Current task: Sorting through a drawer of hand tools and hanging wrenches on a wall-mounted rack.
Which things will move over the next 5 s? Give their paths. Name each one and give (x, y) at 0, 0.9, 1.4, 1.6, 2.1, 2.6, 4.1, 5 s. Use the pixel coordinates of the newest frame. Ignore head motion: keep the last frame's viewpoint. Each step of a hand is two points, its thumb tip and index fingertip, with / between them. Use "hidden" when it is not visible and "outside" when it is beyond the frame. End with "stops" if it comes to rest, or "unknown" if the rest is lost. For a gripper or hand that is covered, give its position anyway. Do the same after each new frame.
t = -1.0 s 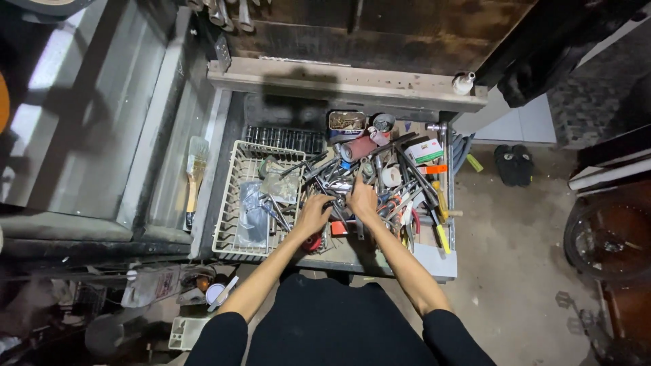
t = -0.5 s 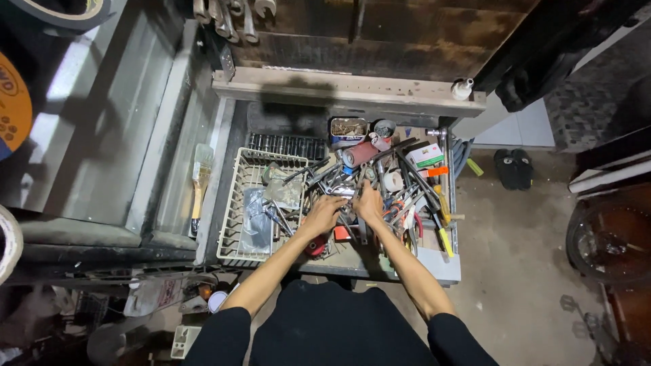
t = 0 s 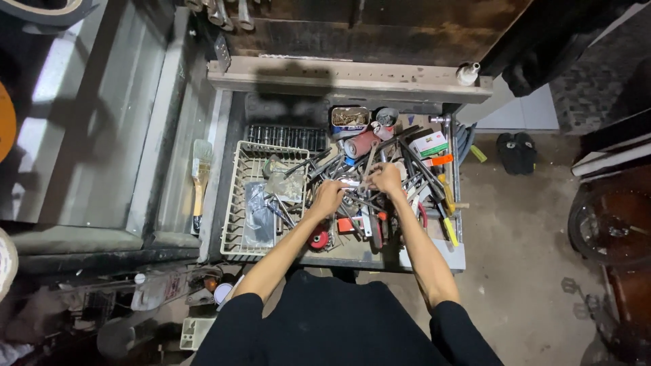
small steel combination wrench: (367, 168) (326, 156) (306, 118) (296, 83) outside outside outside hidden
left hand: (343, 192)/(350, 188) (326, 162)/(323, 156) (306, 133)/(305, 122) (297, 105)/(293, 92) (262, 10)/outside outside (286, 47)/(295, 24) (294, 183)/(301, 178)
right hand: (366, 180)/(366, 172) (331, 168)/(331, 162) (302, 124)/(305, 121) (294, 88)/(295, 85) outside outside outside (334, 182)/(332, 177)

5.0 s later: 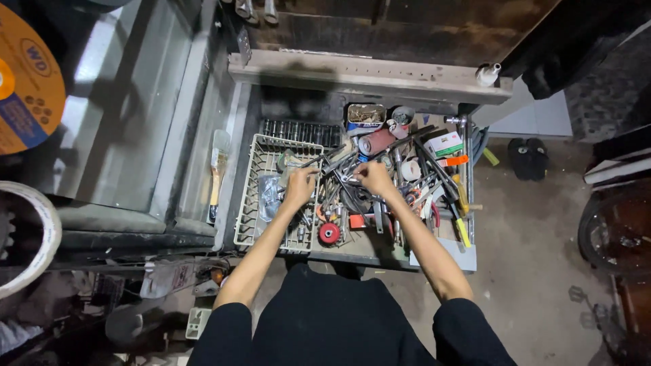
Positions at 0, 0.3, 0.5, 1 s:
left hand: (314, 179)/(322, 174) (323, 194)/(331, 189) (321, 194)/(329, 189) (326, 202)/(329, 198)
right hand: (353, 179)/(351, 175) (349, 194)/(350, 185) (353, 194)/(350, 187) (352, 198)/(351, 190)

